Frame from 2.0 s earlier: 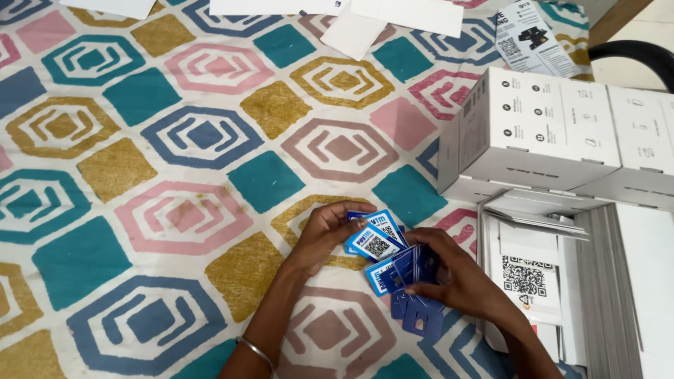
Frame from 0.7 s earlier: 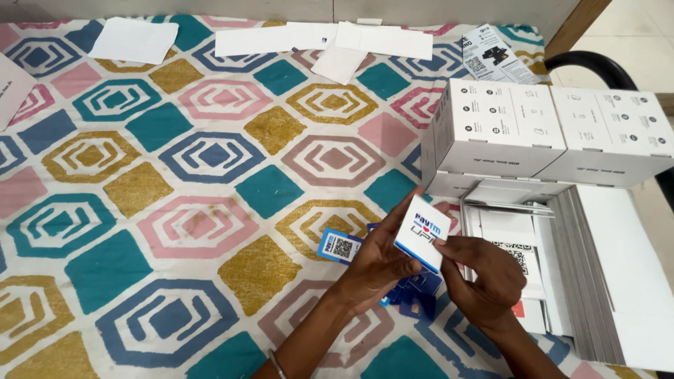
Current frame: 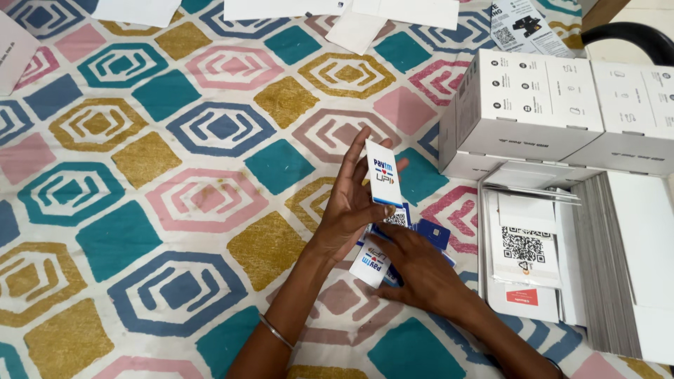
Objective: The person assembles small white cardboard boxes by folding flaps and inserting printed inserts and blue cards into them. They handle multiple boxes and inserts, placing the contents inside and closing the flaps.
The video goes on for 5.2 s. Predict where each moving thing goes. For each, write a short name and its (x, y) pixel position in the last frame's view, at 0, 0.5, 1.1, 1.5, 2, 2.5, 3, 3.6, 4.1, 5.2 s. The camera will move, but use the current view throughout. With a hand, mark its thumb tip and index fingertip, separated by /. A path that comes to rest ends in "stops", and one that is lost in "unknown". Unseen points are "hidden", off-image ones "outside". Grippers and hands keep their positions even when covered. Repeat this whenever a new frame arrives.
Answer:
white Paytm QR card: (383, 174) (383, 175) (446, 237) (448, 239) (438, 221) (501, 269) (547, 224) (527, 216) (524, 212) (522, 209)
white Paytm QR card: (372, 261) (371, 284) (448, 237) (451, 239) (446, 224) (512, 272) (555, 222) (532, 212) (529, 207) (528, 205)
left hand: (393, 212)/(365, 128) (394, 219)/(370, 131) (432, 265)/(471, 192) (446, 286)/(472, 192) (447, 264)/(445, 178) (492, 257)/(507, 249) (503, 215)/(502, 203) (497, 214)/(483, 191) (499, 211)/(491, 189) (501, 217)/(501, 197)
right hand: (380, 292)/(369, 233) (384, 307)/(360, 266) (451, 226)/(453, 194) (454, 226)/(448, 203) (481, 261)/(496, 189) (506, 304)/(504, 239) (572, 255)/(566, 222) (547, 242)/(537, 206) (542, 234)/(536, 204) (543, 234)/(531, 206)

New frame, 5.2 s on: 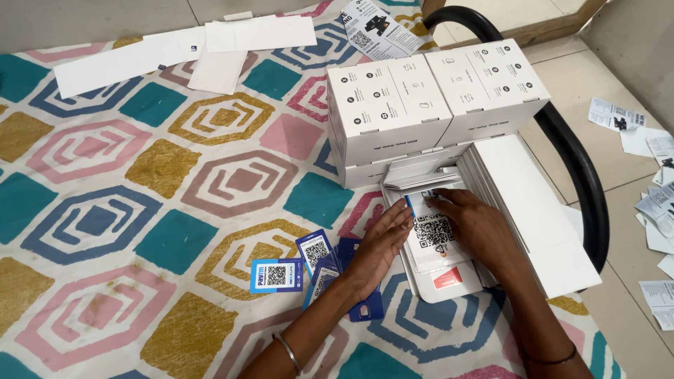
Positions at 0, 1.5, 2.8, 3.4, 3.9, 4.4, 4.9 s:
white Paytm QR card: (276, 275) (280, 280) (300, 241) (312, 233) (326, 210) (333, 230) (343, 237)
white Paytm QR card: (316, 252) hidden (285, 249) (301, 260) (325, 284) (292, 260) (327, 281)
left hand: (405, 226)/(402, 201) (270, 315)/(276, 261) (294, 280)/(251, 207) (292, 277)/(270, 219) (310, 286)/(312, 276) (296, 282)/(247, 248) (306, 302)/(320, 275)
right hand: (447, 221)/(430, 200) (302, 290)/(284, 264) (313, 262)/(306, 242) (319, 243)/(310, 220) (336, 230)/(326, 208) (319, 250)/(313, 241) (344, 255)/(338, 245)

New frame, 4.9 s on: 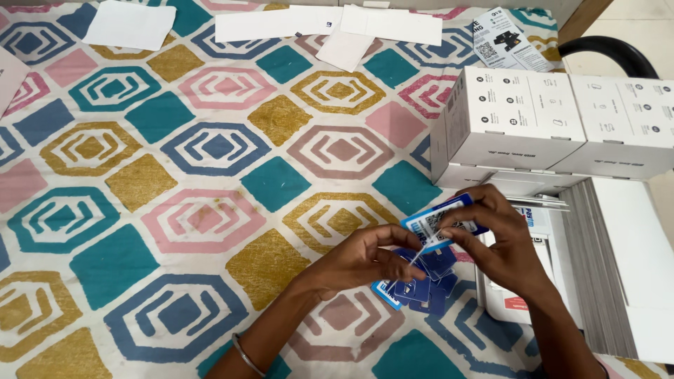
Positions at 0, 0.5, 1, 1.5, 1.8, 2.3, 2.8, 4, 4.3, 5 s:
white Paytm QR card: (440, 223) (421, 216) (396, 219) (421, 267) (428, 271) (474, 293) (544, 252) (532, 219) stops
white Paytm QR card: (415, 258) (397, 227) (396, 222) (421, 267) (428, 271) (474, 293) (544, 252) (532, 219) (533, 219) hidden
left hand: (404, 265)/(416, 247) (395, 241)/(397, 182) (406, 260)/(396, 182) (428, 287)/(426, 225) (423, 283)/(442, 243) (464, 296)/(473, 286) (497, 221)/(491, 204) (491, 207)/(485, 194) (488, 204)/(482, 195) (494, 208)/(479, 193)
right hand: (447, 236)/(445, 225) (454, 242)/(447, 235) (401, 282)/(400, 254) (424, 315)/(416, 229) (430, 316)/(424, 226) (484, 354)/(497, 261) (530, 287)/(577, 254) (510, 235)/(563, 216) (507, 238)/(567, 215) (553, 245)/(571, 214)

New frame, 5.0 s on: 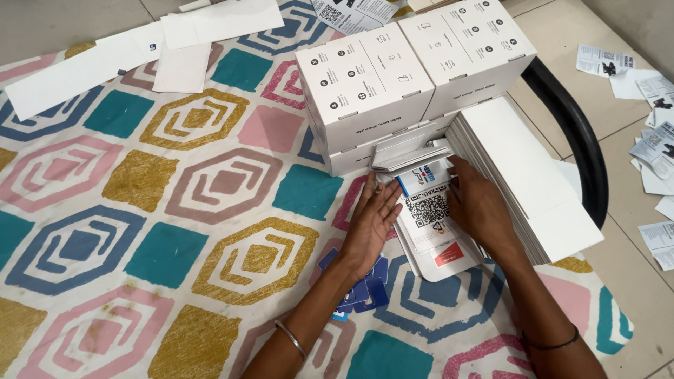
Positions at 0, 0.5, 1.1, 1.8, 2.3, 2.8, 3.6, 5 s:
white Paytm QR card: (421, 177) (421, 176) (420, 176) (420, 177) (420, 178) (419, 179) (420, 178) (407, 188)
left hand: (382, 191)/(371, 172) (381, 191)/(373, 172) (382, 190)/(372, 173) (381, 191)/(373, 172) (383, 191)/(373, 172) (383, 192)/(373, 173) (383, 193)/(373, 173) (282, 259)/(287, 241)
right hand: (449, 195)/(452, 160) (453, 187)/(452, 158) (452, 194)/(445, 143) (452, 194)/(445, 143) (452, 193)/(443, 144) (452, 192)/(443, 142) (452, 190)/(443, 163) (334, 343)/(285, 311)

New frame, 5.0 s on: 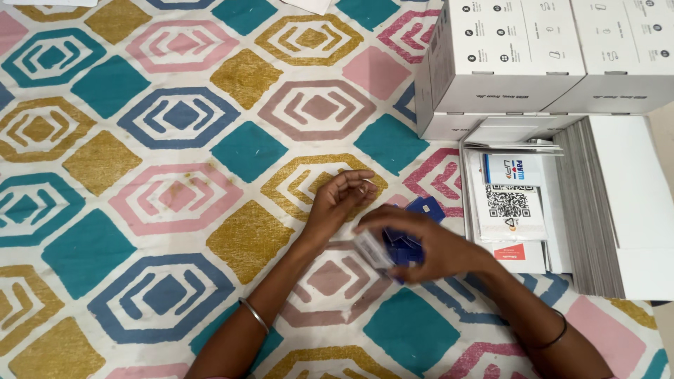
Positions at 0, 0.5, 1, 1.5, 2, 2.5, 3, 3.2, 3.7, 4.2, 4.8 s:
white Paytm QR card: (374, 251) (355, 234) (394, 192) (350, 177) (344, 176) (379, 209) (388, 217) (390, 226) (415, 215) (456, 252) (485, 216)
white Paytm QR card: (374, 251) (355, 234) (360, 230) (360, 230) (367, 245) (381, 211) (389, 217) (390, 226) (416, 215) (459, 252) (488, 216)
left hand: (363, 188)/(372, 175) (356, 184)/(363, 170) (362, 182)/(378, 171) (340, 180)/(340, 134) (324, 167)/(341, 139) (369, 199)/(384, 164) (377, 215)/(391, 172) (391, 224)/(394, 177) (397, 217)/(413, 197) (447, 273)/(448, 221) (476, 208)/(489, 167)
right hand: (395, 274)/(360, 228) (358, 266)/(351, 231) (409, 212)/(410, 204) (386, 218)/(389, 186) (380, 288)/(359, 230) (391, 253)/(384, 179) (390, 263)/(388, 177) (393, 270)/(387, 179) (411, 260)/(423, 168) (449, 291)/(479, 197) (503, 280)/(531, 208)

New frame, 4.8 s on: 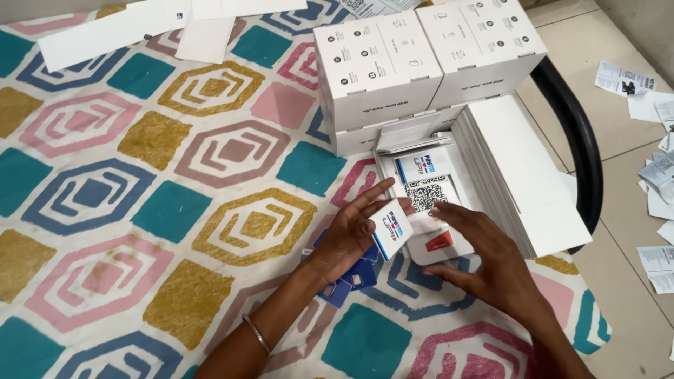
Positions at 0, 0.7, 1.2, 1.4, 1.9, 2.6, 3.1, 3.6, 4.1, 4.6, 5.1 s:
white Paytm QR card: (391, 228) (408, 225) (425, 169) (423, 169) (422, 169) hidden hidden hidden hidden hidden hidden
white Paytm QR card: (391, 228) (407, 223) (424, 168) stops
left hand: (373, 227)/(391, 180) (397, 211)/(418, 180) (380, 178)/(390, 166) (385, 178)/(391, 167) (388, 179)/(394, 167) (388, 177)/(391, 164) (387, 177)/(392, 165) (388, 176)/(391, 164) (389, 176)/(391, 164) stops
right hand: (427, 281)/(431, 209) (416, 251)/(408, 206) (445, 184)/(435, 153) (444, 184)/(432, 157) (438, 187)/(425, 156) (453, 193)/(446, 154) (446, 183)/(447, 154) (425, 188)/(439, 158) (419, 186)/(436, 158) (434, 183)/(458, 142) (442, 185)/(453, 148)

